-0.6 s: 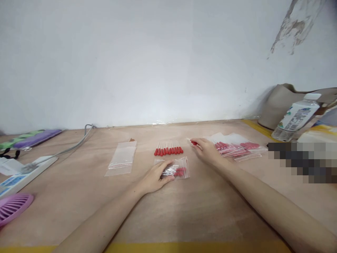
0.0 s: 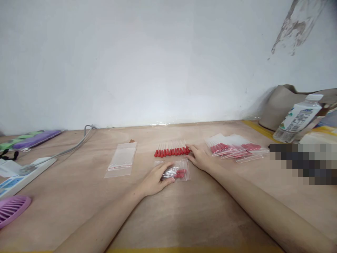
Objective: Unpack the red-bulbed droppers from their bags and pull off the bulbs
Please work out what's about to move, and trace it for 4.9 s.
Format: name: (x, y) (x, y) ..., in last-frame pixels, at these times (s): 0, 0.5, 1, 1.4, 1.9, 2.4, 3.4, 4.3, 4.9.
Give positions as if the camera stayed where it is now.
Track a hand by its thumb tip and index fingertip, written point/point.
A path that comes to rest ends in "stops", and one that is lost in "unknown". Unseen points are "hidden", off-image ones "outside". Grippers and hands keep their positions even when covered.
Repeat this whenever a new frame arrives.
clear zip bag: (174, 170) (174, 171) (172, 172) (173, 171) (170, 176) (163, 180) (164, 178) (127, 156) (124, 158)
clear zip bag: hidden hidden hidden hidden hidden hidden (230, 146) (231, 145) (180, 170)
bunch of red-bulbed droppers: (176, 174) (176, 175) (177, 174) (183, 169) (202, 147) (194, 145) (191, 147) stops
left hand: (174, 179)/(176, 163) (174, 179)/(176, 164) (174, 178)/(175, 164) (174, 179)/(175, 164) (170, 181)/(171, 175) (176, 186)/(182, 171) (160, 164)/(156, 166) (122, 154)/(118, 152) (157, 162)/(158, 158)
right hand: (187, 155)/(185, 145) (191, 159)/(189, 158) (182, 181)/(181, 177) (185, 173)/(183, 169) (206, 143)/(206, 141) (192, 149)/(187, 147) (197, 146)/(199, 143) (221, 143)/(227, 145) (186, 159)/(190, 159)

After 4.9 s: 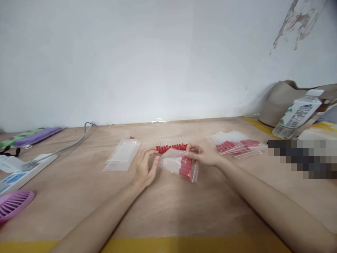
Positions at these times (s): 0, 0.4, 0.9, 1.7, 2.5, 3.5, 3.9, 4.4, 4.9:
clear zip bag: (179, 164) (170, 172) (169, 171) (169, 172) (168, 173) (170, 171) (173, 168) stops
bunch of red-bulbed droppers: (182, 162) (173, 169) hidden hidden hidden (172, 168) (177, 166) (178, 165) (185, 163)
bunch of red-bulbed droppers: (181, 171) (173, 179) (173, 178) (173, 179) (171, 179) (172, 177) (175, 174) stops
left hand: (156, 158)/(157, 154) (172, 176)/(179, 163) (174, 166)/(182, 160) (180, 167)/(184, 168) (178, 170)/(179, 171) (170, 177)/(173, 162) (174, 176)/(175, 158) unknown
right hand: (185, 155)/(189, 154) (179, 159)/(185, 152) (179, 169)/(185, 155) (180, 168)/(183, 163) (183, 170)/(186, 174) (179, 169)/(178, 171) (180, 170)/(179, 164) (183, 165)/(180, 164) (188, 161)/(189, 159)

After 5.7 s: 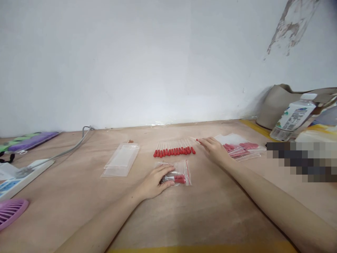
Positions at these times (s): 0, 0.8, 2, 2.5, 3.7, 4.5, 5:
clear zip bag: (174, 174) (175, 174) (175, 175) (175, 175) (165, 180) (164, 177) (142, 168)
bunch of red-bulbed droppers: (199, 142) (196, 148) (195, 148) (195, 148) (195, 148) (195, 148) hidden
bunch of red-bulbed droppers: (176, 179) (176, 180) (181, 177) (187, 173) (201, 147) stops
left hand: (174, 183)/(177, 168) (174, 183)/(177, 168) (173, 187)/(177, 168) (172, 183)/(178, 169) (174, 185)/(179, 171) (161, 170)/(153, 169) unknown
right hand: (203, 145)/(197, 141) (197, 154)/(196, 143) (187, 181)/(188, 177) (188, 178)/(188, 174) (203, 151)/(198, 148) (214, 148)/(221, 147) (220, 142)/(223, 143)

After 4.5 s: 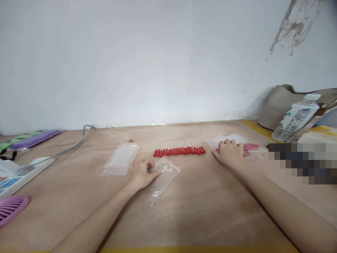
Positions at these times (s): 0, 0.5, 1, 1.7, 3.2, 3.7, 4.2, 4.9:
clear zip bag: (163, 177) (142, 167) (123, 158) (119, 161) stops
clear zip bag: (222, 145) (221, 144) (181, 158) (175, 180) (171, 182) (171, 184) (171, 184) (170, 181)
right hand: (214, 149)/(222, 147) (221, 142)/(223, 143) (192, 163)/(192, 167) (190, 167)/(194, 173) (190, 178)/(189, 181) (189, 179)/(190, 183) (190, 177)/(190, 182) (190, 174)/(184, 171)

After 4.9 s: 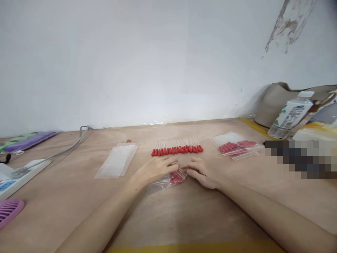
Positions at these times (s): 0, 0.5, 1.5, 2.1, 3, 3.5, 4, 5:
clear zip bag: (167, 180) (171, 175) (169, 175) (172, 173) (172, 174) (172, 174) (172, 174) (172, 177)
bunch of red-bulbed droppers: (173, 176) (173, 171) (173, 173) (182, 165) (178, 140) (175, 146) stops
left hand: (172, 167)/(177, 168) (170, 183)/(170, 164) (169, 181)/(170, 166) (170, 181)/(171, 166) (169, 182)/(171, 167) (170, 181)/(171, 168) (170, 181)/(171, 168) (171, 187)/(173, 167)
right hand: (187, 172)/(182, 170) (179, 167)/(177, 170) (179, 180)/(173, 173) (186, 165)/(185, 160) (180, 143)/(174, 138) (176, 149)/(169, 146) (173, 154)/(171, 144) (184, 186)/(182, 180)

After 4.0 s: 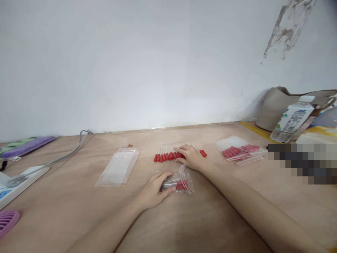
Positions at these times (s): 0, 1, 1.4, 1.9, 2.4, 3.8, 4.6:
bunch of red-bulbed droppers: (177, 185) (178, 189) (183, 188) (195, 176) (195, 144) (187, 149) (172, 150)
left hand: (174, 188)/(175, 174) (176, 195)/(178, 173) (177, 197)/(178, 174) (176, 198)/(178, 175) (174, 197)/(172, 177) unknown
right hand: (177, 159)/(174, 149) (190, 193)/(187, 188) (194, 195)/(190, 189) (202, 173)/(198, 169) (201, 143)/(198, 139) (186, 150)/(184, 150) (170, 150)/(170, 150)

